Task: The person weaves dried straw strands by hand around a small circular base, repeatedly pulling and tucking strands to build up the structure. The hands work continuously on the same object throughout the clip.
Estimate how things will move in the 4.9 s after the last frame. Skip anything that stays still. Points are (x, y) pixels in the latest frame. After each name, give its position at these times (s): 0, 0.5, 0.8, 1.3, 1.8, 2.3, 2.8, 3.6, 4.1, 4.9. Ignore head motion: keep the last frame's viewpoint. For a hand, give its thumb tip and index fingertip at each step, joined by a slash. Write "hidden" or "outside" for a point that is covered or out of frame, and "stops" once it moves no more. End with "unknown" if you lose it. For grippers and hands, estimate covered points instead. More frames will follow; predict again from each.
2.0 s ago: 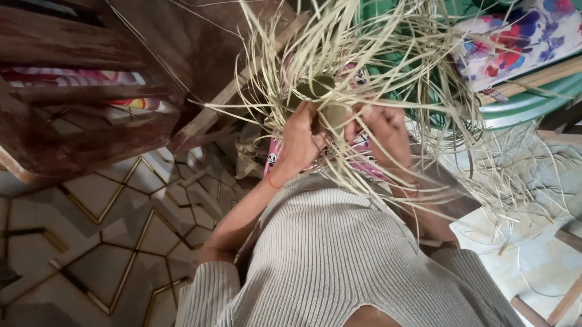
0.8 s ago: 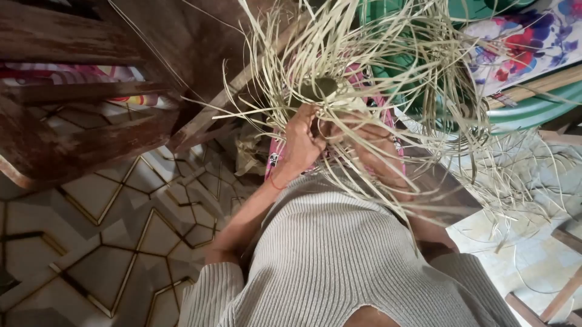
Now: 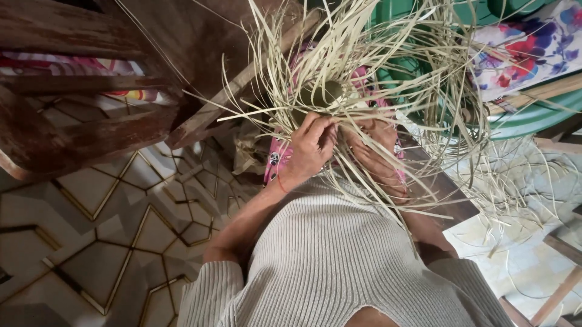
small woven straw basket with loose strands: (329, 101) (330, 102) (327, 98) (322, 97) (318, 96) (317, 96) (321, 98) (326, 105) stops
left hand: (334, 126)/(336, 122) (333, 124)/(332, 121) (335, 138)/(328, 119) (328, 149)/(323, 147) (218, 97)/(218, 96) (177, 88)/(155, 83) (308, 115)/(305, 120) (319, 131)/(319, 126) stops
right hand: (355, 127)/(353, 122) (348, 145)/(345, 136) (354, 133)/(331, 119) (334, 136)/(318, 119) (324, 128)/(315, 111) (322, 130)/(320, 109) (336, 124)/(327, 112) (351, 130)/(350, 119) (369, 108)/(363, 104) (413, 136)/(414, 128)

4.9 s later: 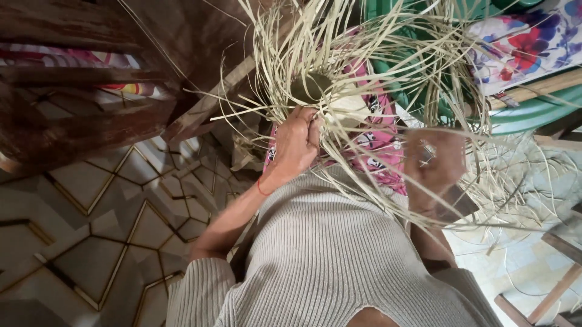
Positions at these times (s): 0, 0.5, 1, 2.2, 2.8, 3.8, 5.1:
left hand: (315, 125)/(316, 123) (315, 129)/(315, 127) (314, 132)/(320, 124) (319, 126)/(324, 123) (328, 130)/(328, 116) (337, 125)/(335, 116) (333, 112)/(332, 109)
right hand: (414, 129)/(415, 121) (362, 118)/(362, 113) (332, 122)/(328, 112) (335, 137)/(338, 138) (344, 109)/(343, 108) (352, 114)/(347, 115) (344, 115)/(350, 94)

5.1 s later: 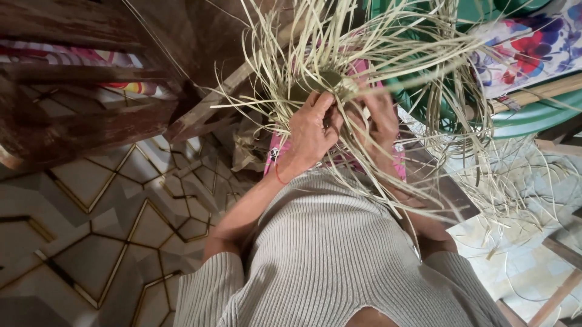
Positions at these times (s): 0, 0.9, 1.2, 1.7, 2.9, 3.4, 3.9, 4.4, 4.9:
small woven straw basket with loose strands: (327, 93) (327, 92) (330, 93) (337, 90) (323, 88) (319, 97) (319, 102) (315, 94) (313, 84)
left hand: (335, 113)/(335, 109) (335, 116)/(336, 113) (334, 112)/(331, 112) (334, 95)/(334, 95) (324, 116)/(324, 117) (327, 119)/(311, 130) (319, 117)/(321, 113) (318, 105)/(310, 102) (315, 97)/(313, 89)
right hand: (346, 116)/(353, 94) (357, 111)/(355, 108) (346, 121)/(345, 119) (469, 104)/(434, 90) (327, 94)/(352, 70) (299, 7)/outside (263, 32)/(273, 4) (340, 90)/(342, 83) (322, 97)/(321, 89)

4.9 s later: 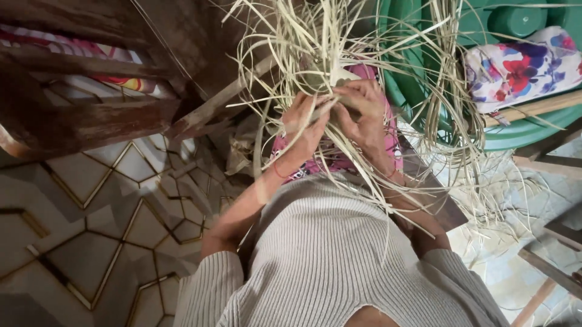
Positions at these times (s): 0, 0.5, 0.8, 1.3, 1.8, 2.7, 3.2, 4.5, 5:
small woven straw basket with loose strands: (327, 90) (331, 93) (336, 99) (337, 102) (333, 102) (337, 102) (339, 105) (330, 97) (330, 102)
left hand: (329, 102)/(327, 94) (325, 102)/(320, 103) (333, 99)/(323, 111) (333, 109)/(319, 121) (318, 119)/(317, 122) (329, 123)/(330, 124) (339, 128)/(337, 128) (323, 123)/(328, 121) (325, 120)/(327, 119)
right hand: (334, 102)/(334, 95) (332, 111)/(337, 109) (404, 168)/(398, 167) (337, 168)/(327, 160) (340, 146)/(339, 142) (341, 137)/(340, 136) (342, 140)/(345, 136) (334, 119)/(334, 110) (342, 143)/(341, 145)

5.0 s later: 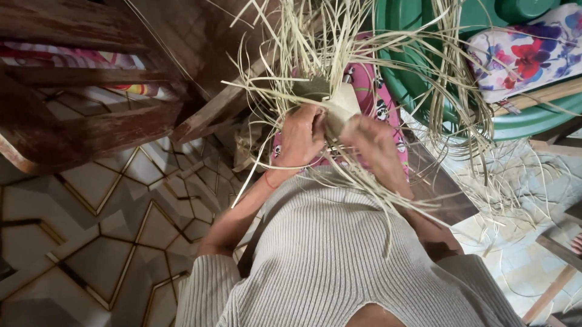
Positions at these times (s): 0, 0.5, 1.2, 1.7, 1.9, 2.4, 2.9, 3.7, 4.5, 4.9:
left hand: (323, 120)/(325, 118) (330, 128)/(327, 126) (324, 119)/(324, 119) (325, 120)/(325, 117) (326, 116)/(325, 116) (331, 118)/(331, 109) (327, 109)/(327, 118) (344, 111)/(328, 118) (322, 123)/(316, 125) (322, 124)/(321, 125)
right hand: (339, 145)/(339, 146) (343, 117)/(345, 123) (332, 118)/(336, 112) (407, 133)/(374, 128) (507, 99)/(463, 131) (332, 117)/(334, 110) (408, 142)/(395, 142) (320, 178)/(310, 155) (387, 143)/(373, 152) (367, 172)/(363, 168)

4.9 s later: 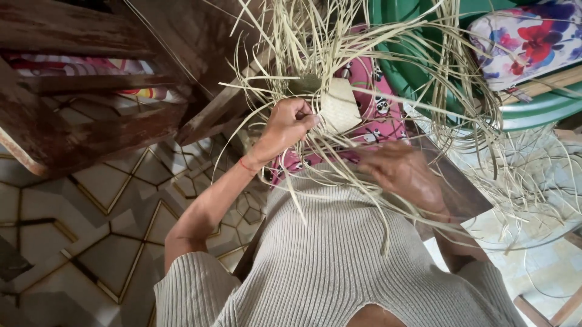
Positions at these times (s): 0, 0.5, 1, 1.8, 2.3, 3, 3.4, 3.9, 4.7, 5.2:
left hand: (316, 120)/(315, 122) (304, 122)/(314, 118) (312, 125)/(317, 122) (321, 120)/(319, 123) (321, 127)/(321, 130) (321, 125)/(324, 127) (325, 125)/(327, 126) (325, 125)/(327, 126) (324, 126)/(326, 131) (326, 131)/(322, 124)
right hand: (360, 168)/(356, 164) (465, 101)/(465, 102) (327, 119)/(316, 110) (330, 130)/(327, 128) (328, 135)/(328, 134) (331, 133)/(331, 129) (329, 135)/(334, 129) (333, 132)/(334, 129) (330, 135)/(331, 141) (352, 117)/(339, 112)

